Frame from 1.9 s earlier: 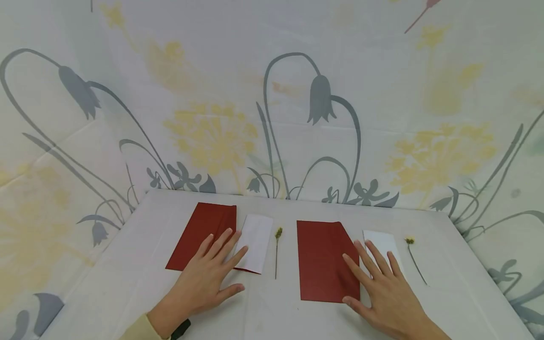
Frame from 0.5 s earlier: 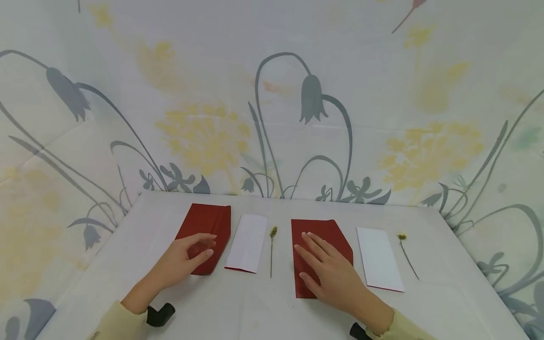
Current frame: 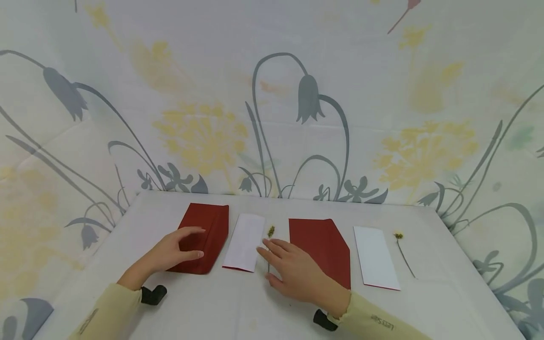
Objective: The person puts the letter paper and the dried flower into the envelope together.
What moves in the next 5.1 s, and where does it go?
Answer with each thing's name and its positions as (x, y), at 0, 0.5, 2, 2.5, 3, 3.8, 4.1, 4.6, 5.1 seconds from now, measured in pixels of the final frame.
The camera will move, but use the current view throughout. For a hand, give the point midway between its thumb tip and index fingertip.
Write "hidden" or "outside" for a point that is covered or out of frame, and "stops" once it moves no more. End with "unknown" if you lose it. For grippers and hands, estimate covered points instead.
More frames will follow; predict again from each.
left hand: (207, 241) (207, 245) (206, 241) (205, 241) (207, 247) (208, 255) stops
right hand: (264, 262) (235, 261) unknown

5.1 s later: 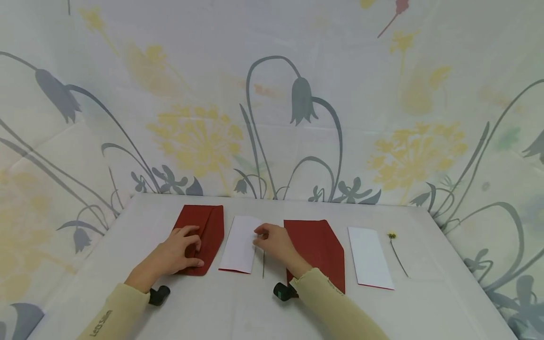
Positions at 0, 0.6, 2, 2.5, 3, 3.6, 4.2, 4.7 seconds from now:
folded white letter paper: (241, 245) (240, 244) (243, 248) (247, 247) (252, 249) (259, 243) (253, 244) (249, 245)
right hand: (257, 237) (254, 241) (253, 239) (257, 233) (260, 235) (269, 229) (262, 233) (260, 236)

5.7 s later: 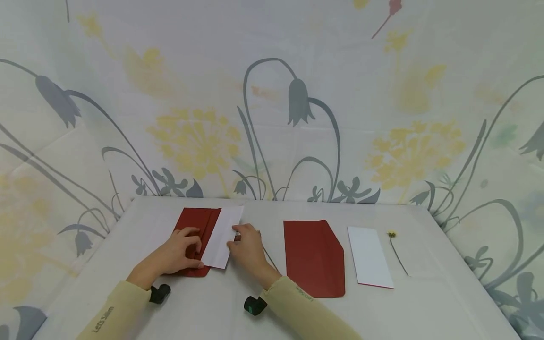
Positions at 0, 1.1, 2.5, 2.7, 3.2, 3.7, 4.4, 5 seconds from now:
folded white letter paper: (223, 237) (210, 244) (206, 240) (206, 240) (206, 240) (205, 240) (203, 229) hidden
right hand: (234, 235) (222, 241) (208, 238) (209, 238) (213, 236) (210, 237) stops

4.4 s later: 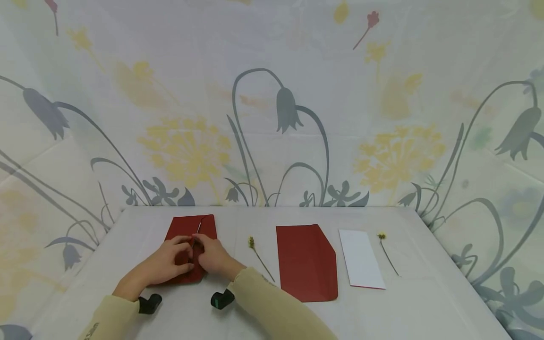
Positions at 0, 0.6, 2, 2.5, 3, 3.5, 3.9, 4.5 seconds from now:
right hand: (201, 245) (202, 248) (229, 238) (252, 239) (262, 251) (259, 256) (259, 259) (259, 261)

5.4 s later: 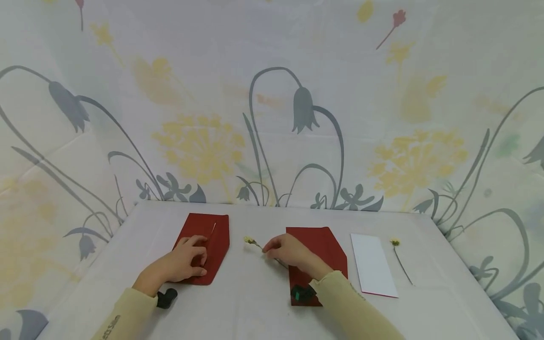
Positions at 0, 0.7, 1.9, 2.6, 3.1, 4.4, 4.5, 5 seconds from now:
dried yellow flower: (264, 250) (262, 243) (230, 242) (224, 238) (218, 241) (206, 240) stops
right hand: (268, 253) (263, 242) (231, 238) (224, 236) (218, 240) (209, 240) stops

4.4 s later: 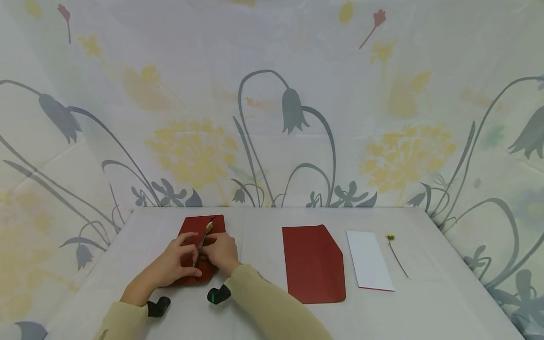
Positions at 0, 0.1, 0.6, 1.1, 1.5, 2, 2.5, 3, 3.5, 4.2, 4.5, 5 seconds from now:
right hand: (205, 243) (206, 243) (205, 244) (203, 246) (203, 246) (204, 245) (214, 232) (207, 237) (209, 238) (219, 238) (231, 236) (262, 243)

